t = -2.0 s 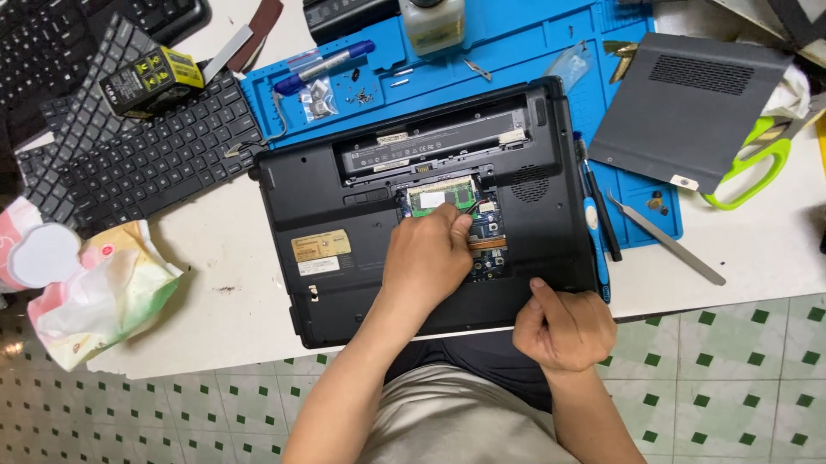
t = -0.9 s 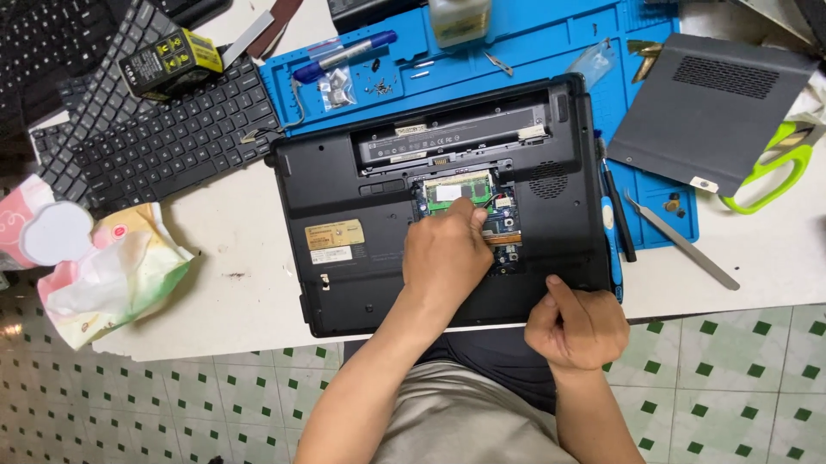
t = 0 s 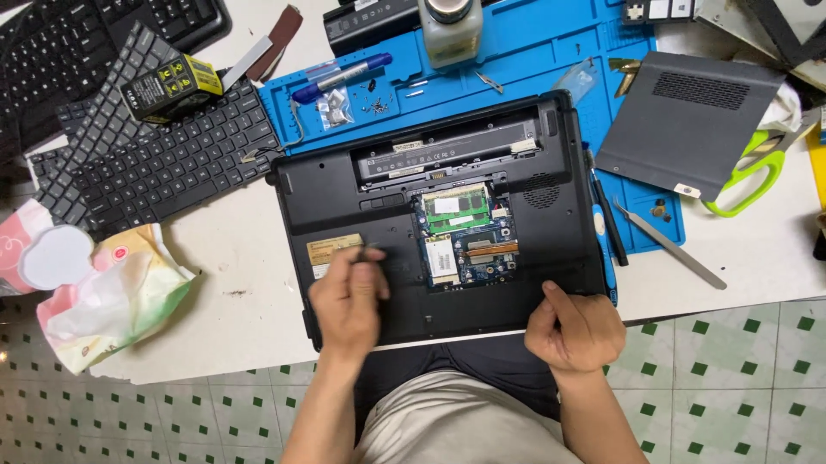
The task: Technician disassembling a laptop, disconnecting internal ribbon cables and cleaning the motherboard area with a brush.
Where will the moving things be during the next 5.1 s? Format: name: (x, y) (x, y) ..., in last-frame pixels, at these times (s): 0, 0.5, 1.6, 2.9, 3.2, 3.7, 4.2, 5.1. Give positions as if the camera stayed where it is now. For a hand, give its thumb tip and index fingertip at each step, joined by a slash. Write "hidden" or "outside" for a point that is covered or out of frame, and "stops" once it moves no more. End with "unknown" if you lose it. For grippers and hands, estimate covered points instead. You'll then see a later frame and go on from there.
black curved tweezers: (360, 255) (327, 262) stops
left hand: (363, 263)/(382, 257) (321, 273)/(349, 264) (322, 286)/(344, 273) (325, 286)/(348, 272) stops

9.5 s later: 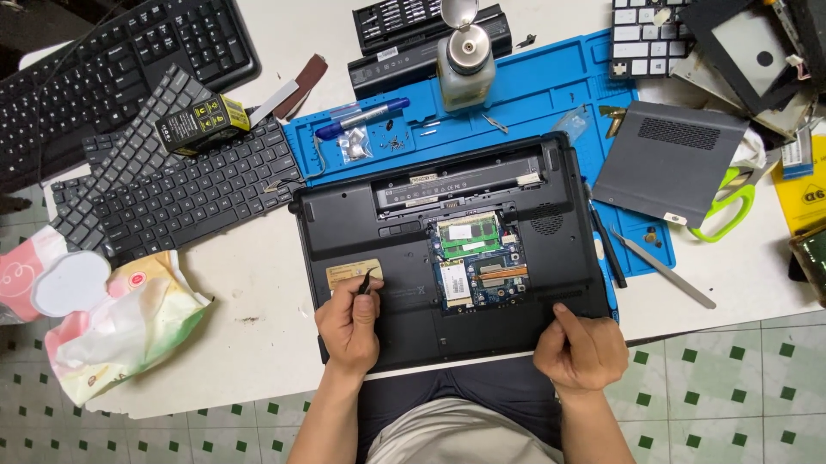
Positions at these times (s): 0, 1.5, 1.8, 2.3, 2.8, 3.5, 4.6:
black curved tweezers: (364, 285) (475, 303) (497, 316) (502, 329) (476, 321) (494, 324) (502, 327)
left hand: (364, 298)/(376, 284) (468, 304)/(481, 325) (490, 315)/(505, 340) (494, 331)/(511, 352) (471, 321)/(488, 337) (485, 332)/(500, 338) (493, 332)/(507, 351)
right hand: (571, 319)/(558, 309) (529, 318)/(522, 291) (509, 314)/(500, 296) (518, 314)/(504, 307) (561, 297)/(548, 280) (528, 313)/(503, 307) (512, 317)/(510, 298)

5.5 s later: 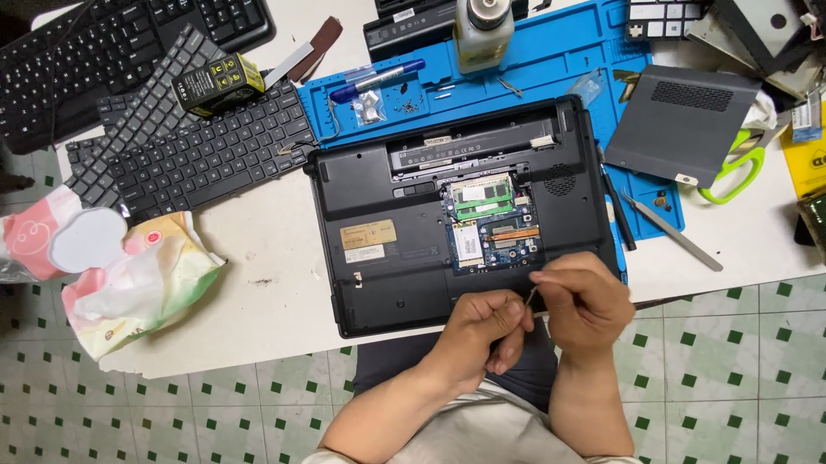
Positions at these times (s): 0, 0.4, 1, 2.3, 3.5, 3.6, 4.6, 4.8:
black curved tweezers: (529, 298) (528, 299) (535, 301) (540, 293) (531, 305) (530, 305) (478, 232) (487, 214)
left hand: (523, 301)/(526, 330) (521, 297)/(528, 326) (528, 302)/(536, 329) (532, 297)/(540, 323) (526, 302)/(529, 330) (525, 302)/(526, 329) (469, 241)/(481, 252) (478, 222)/(483, 230)
right hand: (547, 275)/(538, 275) (531, 281)/(527, 274) (542, 281)/(535, 279) (564, 273)/(558, 278) (551, 290)/(536, 301) (554, 289)/(535, 302) (586, 258)/(580, 251) (581, 249)/(565, 244)

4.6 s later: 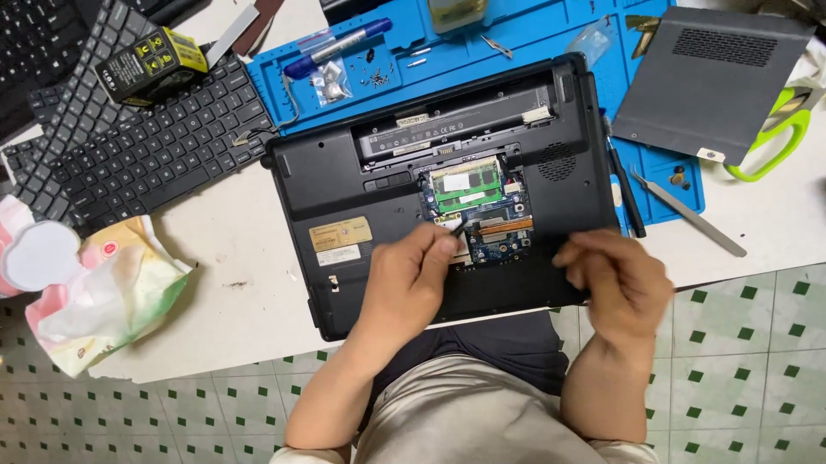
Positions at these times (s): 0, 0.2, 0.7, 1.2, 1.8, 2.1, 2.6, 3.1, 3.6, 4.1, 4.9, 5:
black curved tweezers: (458, 229) (469, 207) (481, 184) (483, 190) stops
left hand: (448, 241)/(462, 252) (459, 218)/(465, 225) (474, 196)/(476, 192) (480, 200)/(475, 195) (486, 201)/(480, 198) (487, 201)/(481, 198) (491, 202)/(486, 200) (495, 201)/(486, 200) (492, 205)/(483, 203) (497, 201)/(489, 201) (488, 198)/(480, 207) (487, 198)/(481, 207)
right hand: (585, 251)/(577, 247) (578, 243)/(559, 237) (581, 241)/(566, 237) (582, 246)/(569, 241) (582, 249)/(574, 240) stops

